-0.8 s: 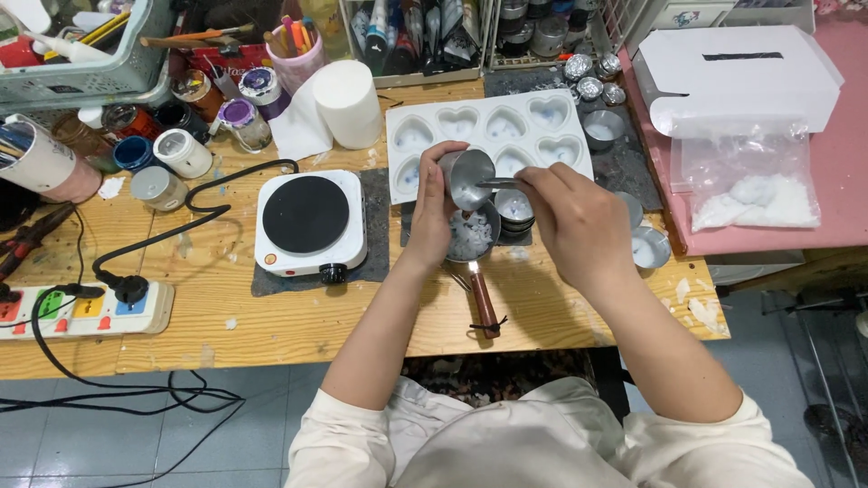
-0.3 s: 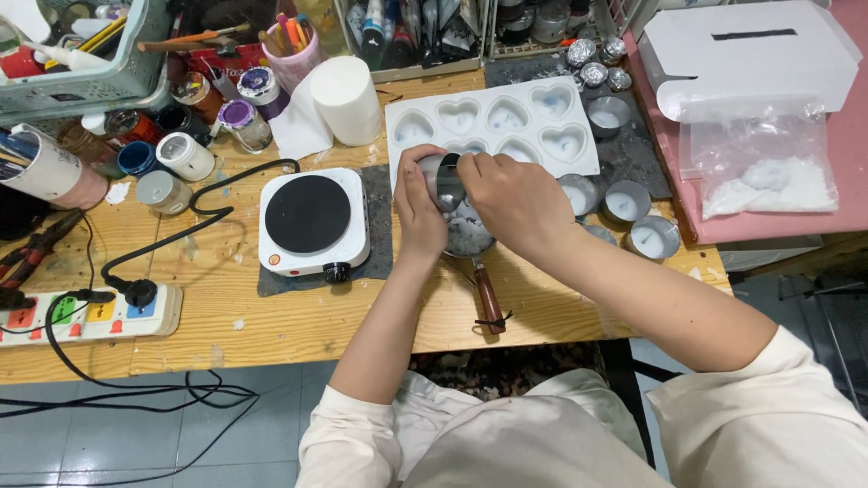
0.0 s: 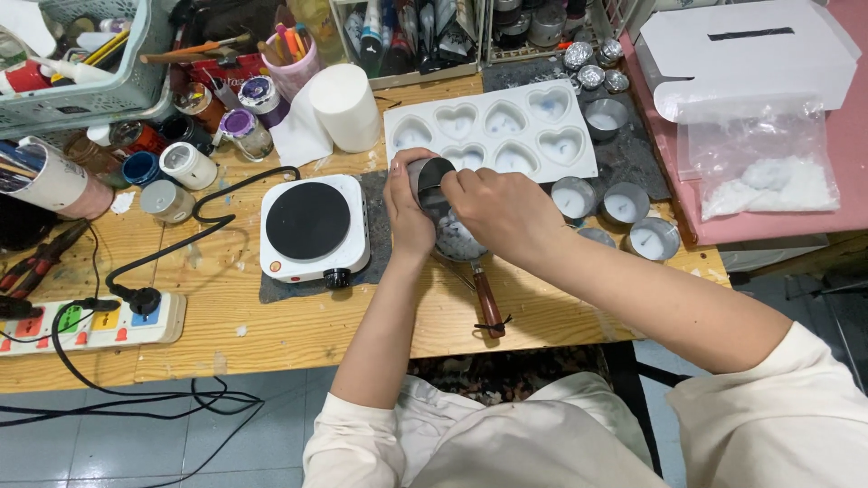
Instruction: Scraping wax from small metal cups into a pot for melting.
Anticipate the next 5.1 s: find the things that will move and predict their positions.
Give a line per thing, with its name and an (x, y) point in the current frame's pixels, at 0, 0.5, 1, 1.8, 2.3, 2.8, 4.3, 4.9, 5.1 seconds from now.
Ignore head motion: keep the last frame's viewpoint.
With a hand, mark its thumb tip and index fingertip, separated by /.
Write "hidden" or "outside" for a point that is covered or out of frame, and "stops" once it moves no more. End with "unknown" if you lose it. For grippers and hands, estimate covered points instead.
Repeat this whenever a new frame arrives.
small metal cup: (430, 182) (426, 170) (433, 183) (410, 175) (425, 186) (427, 187) (437, 200) (443, 203) (443, 203)
left hand: (393, 165)/(432, 161) (393, 167)/(426, 153) (399, 164)/(435, 164) (378, 165)/(411, 159) (397, 160)/(431, 169) (404, 157)/(437, 168) (419, 165)/(446, 178) stops
right hand: (475, 198)/(469, 187) (470, 171)/(464, 151) (472, 173)/(465, 158) (448, 173)/(444, 155) (459, 175)/(455, 164) (471, 181)/(462, 167) (468, 184)/(469, 180) (473, 176)/(444, 162) (473, 184)/(452, 174)

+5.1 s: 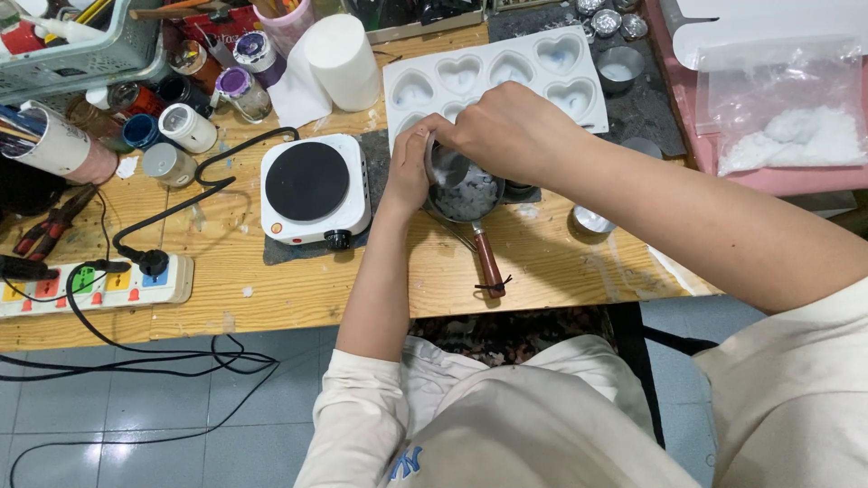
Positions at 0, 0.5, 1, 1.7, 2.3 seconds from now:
small metal cup: (446, 161) (445, 150) (440, 149) (536, 188) (541, 224)
metal spoon: hidden hidden (492, 159) (567, 174) (559, 210)
left hand: (422, 125)/(455, 140) (429, 126)/(451, 129) (407, 122)/(444, 125) (524, 216)/(543, 156) (488, 241)/(468, 249)
right hand: (476, 139)/(455, 129) (487, 149)/(479, 141) (516, 160)/(527, 152) (532, 210)/(550, 161) (574, 228)/(576, 205)

